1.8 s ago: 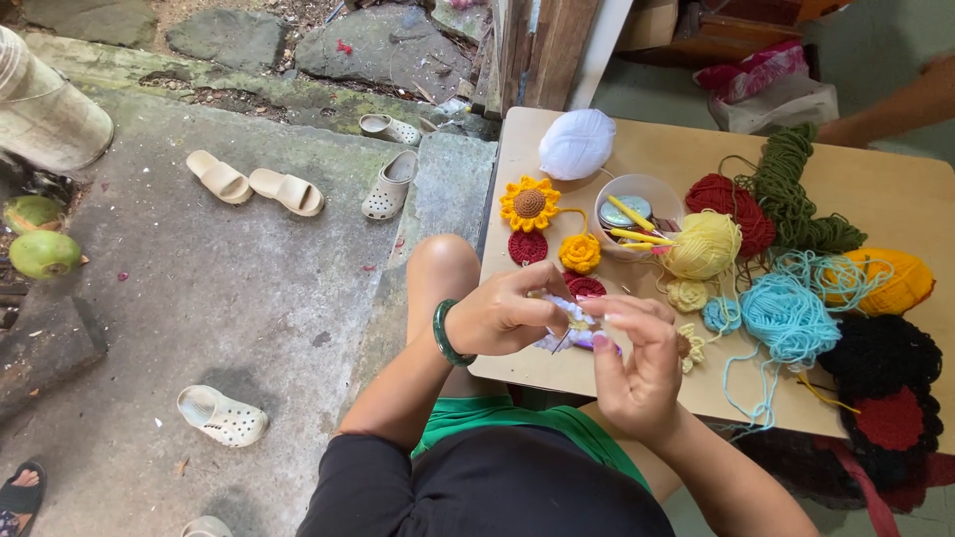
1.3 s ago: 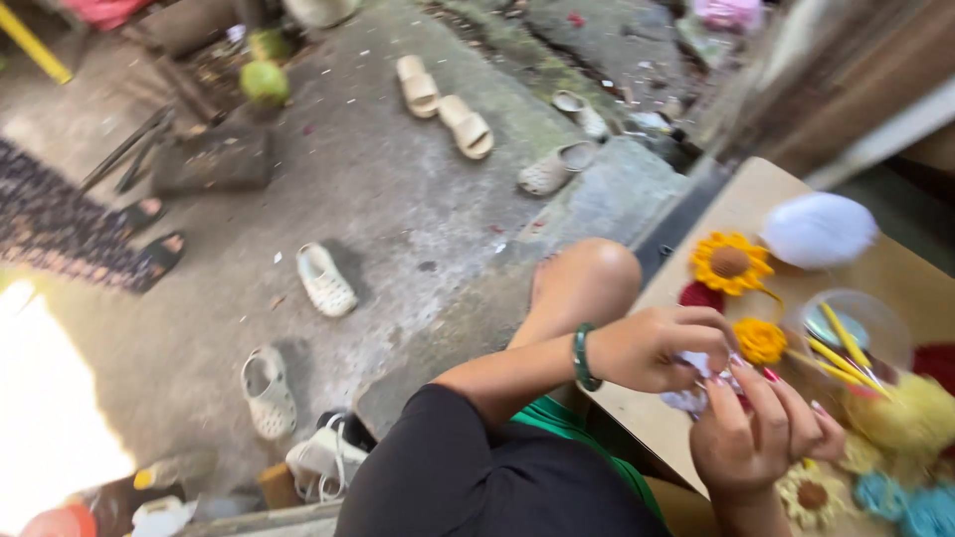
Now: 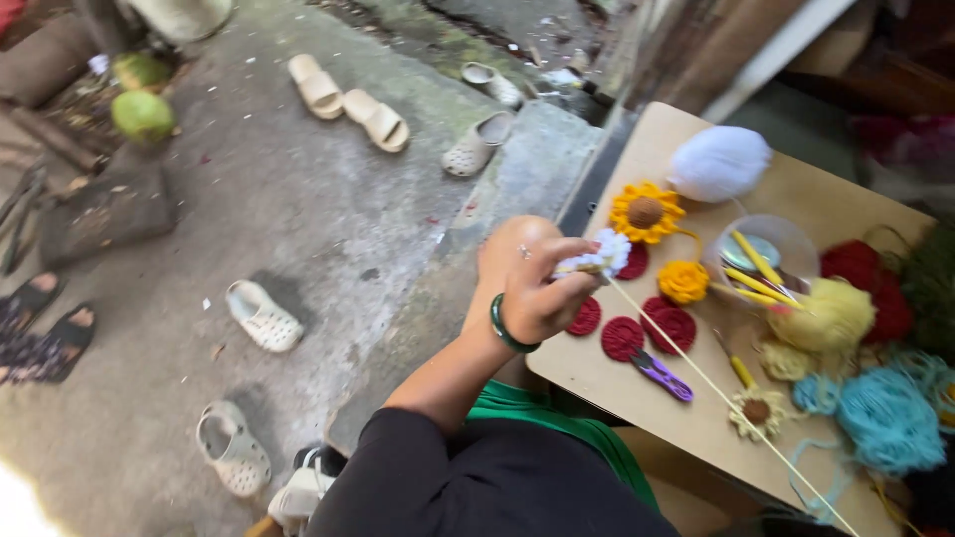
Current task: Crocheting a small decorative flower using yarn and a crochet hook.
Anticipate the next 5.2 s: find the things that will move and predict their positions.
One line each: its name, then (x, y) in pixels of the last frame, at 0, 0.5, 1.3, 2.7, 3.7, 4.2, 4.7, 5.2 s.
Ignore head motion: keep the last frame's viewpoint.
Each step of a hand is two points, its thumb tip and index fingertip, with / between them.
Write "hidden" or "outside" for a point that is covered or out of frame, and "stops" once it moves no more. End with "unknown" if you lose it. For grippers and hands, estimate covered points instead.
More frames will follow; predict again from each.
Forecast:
white crocheted flower: (600, 255) (578, 290) (589, 299) (588, 303) (592, 313) stops
pale yellow yarn strand with needle: hidden (710, 395) (585, 331) (582, 342) stops
left hand: (592, 280)/(600, 285) (562, 298)/(559, 303) (572, 316)/(560, 313) (582, 311)/(571, 313) (565, 336)/(565, 330) (573, 323)/(565, 311) (567, 305)/(578, 295) (571, 309)/(578, 294)

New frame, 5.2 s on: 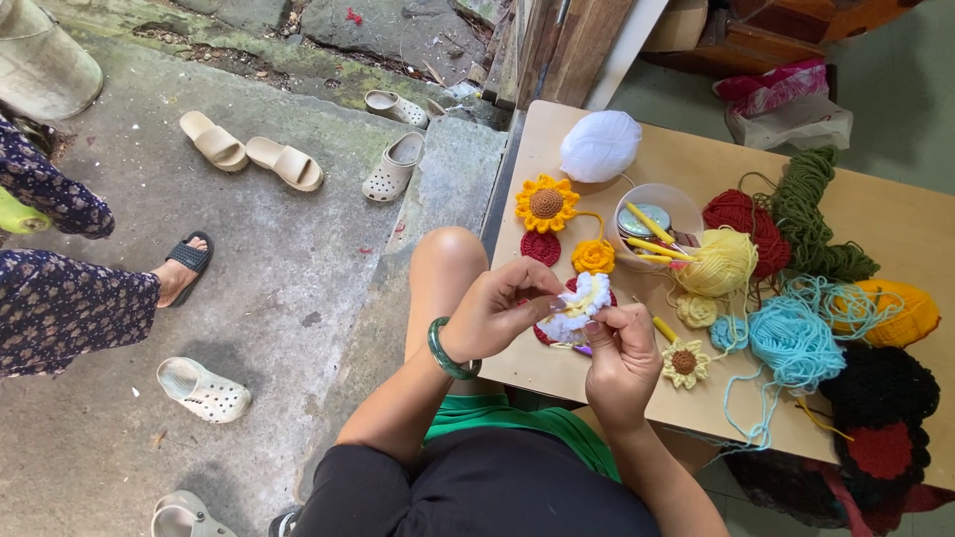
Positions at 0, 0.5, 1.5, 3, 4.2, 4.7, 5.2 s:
white crocheted flower: (579, 307) (590, 303) (592, 303) (588, 305) (579, 350) (571, 355) (585, 355)
pale yellow yarn strand with needle: (570, 337) (575, 338) (585, 340) (583, 344) (688, 295) hidden hidden
left hand: (557, 304)/(563, 290) (562, 321)/(577, 304) (559, 320)/(575, 315) (572, 338)/(578, 308) (560, 335)/(579, 342) (559, 344)/(576, 345) (563, 348)/(582, 354)
right hand: (590, 317)/(590, 323) (595, 318)/(595, 327) (601, 324)/(600, 328) (592, 329)/(594, 331) (894, 178)/(870, 187) unknown

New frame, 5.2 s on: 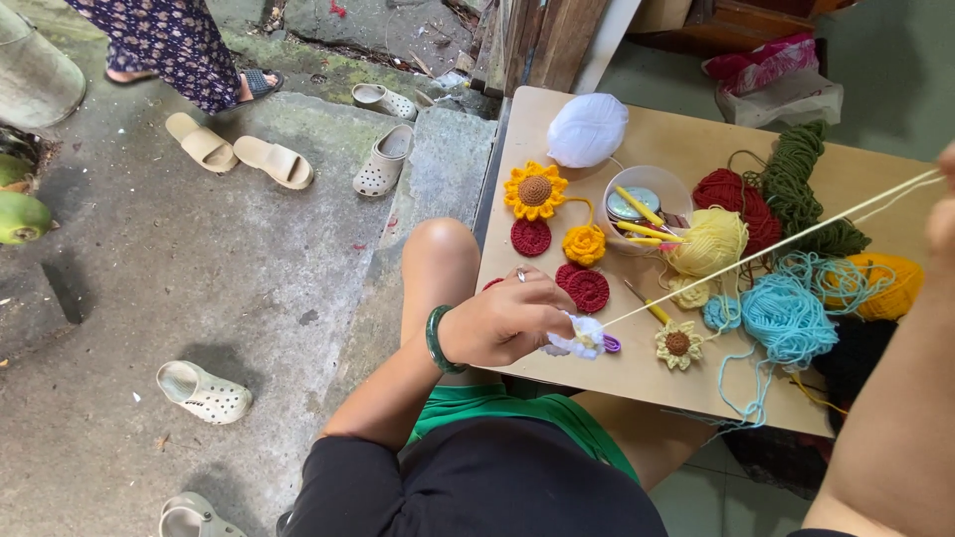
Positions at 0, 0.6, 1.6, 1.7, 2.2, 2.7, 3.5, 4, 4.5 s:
white crocheted flower: (577, 337) (565, 323) (565, 327) (565, 327) (565, 330) (566, 324) (588, 289) (531, 233) (526, 229)
pale yellow yarn strand with needle: hidden (636, 292) (631, 287) (631, 287) (628, 284) (613, 304) (589, 337) (576, 346) (572, 345)
left hand: (555, 331)/(574, 336) (551, 339)/(556, 340) (558, 335)/(559, 346) (559, 334)/(559, 346) (559, 334)/(558, 346) (559, 327)/(556, 339) (569, 310)/(574, 315) (525, 261)/(510, 241) (521, 259)/(498, 228)

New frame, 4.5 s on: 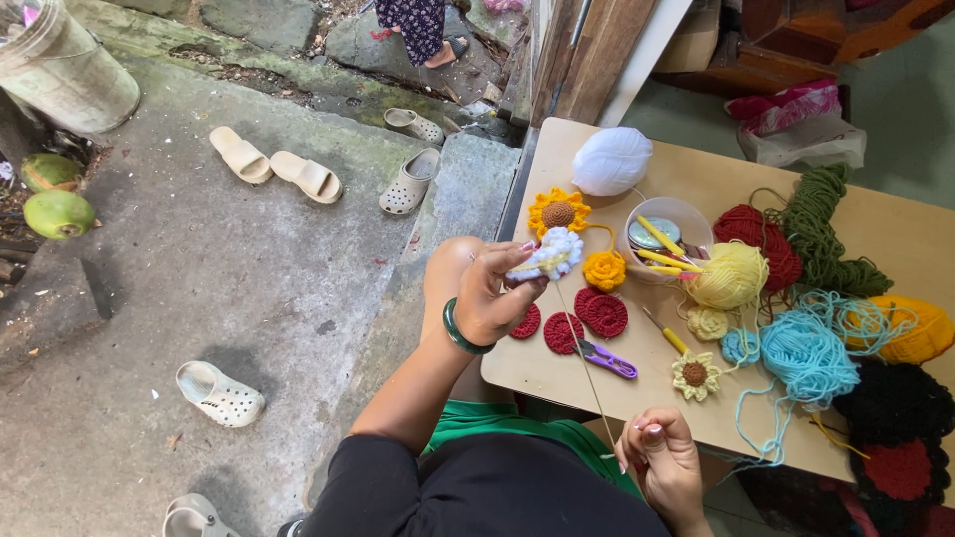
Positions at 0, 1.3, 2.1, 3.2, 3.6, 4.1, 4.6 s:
white crocheted flower: (549, 257) (580, 289) (583, 290) (588, 298) (592, 302) (590, 312) (590, 348)
pale yellow yarn strand with needle: (588, 373) (570, 333) (568, 339) (567, 342) (571, 339) (589, 319) (706, 291)
left hand: (543, 285)/(522, 254) (572, 310)/(565, 316) (569, 305)/(568, 321) (565, 327)/(566, 302) (574, 317)/(576, 302) (571, 315)/(589, 308) (564, 332)/(593, 341)
right hand: (650, 428)/(638, 430) (582, 335)/(579, 323) (581, 330)/(576, 326) (582, 338)/(582, 338) (583, 333)/(596, 336) (602, 304)/(605, 303) (918, 192)/(894, 208)

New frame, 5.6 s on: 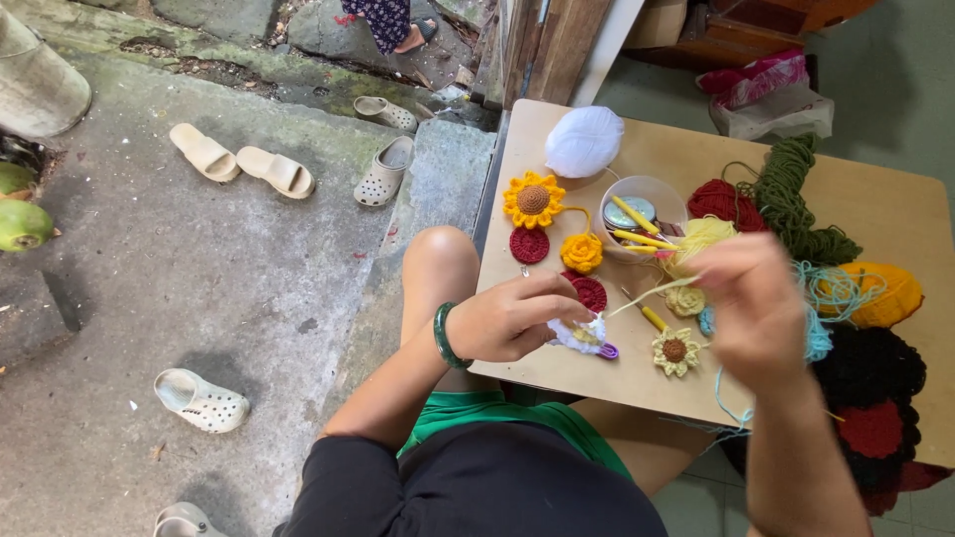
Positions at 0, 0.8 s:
pale yellow yarn strand with needle: (651, 292) (628, 294)
left hand: (559, 322)/(589, 318) (559, 324)/(565, 337)
right hand: (721, 260)/(707, 268) (625, 319)/(593, 323)

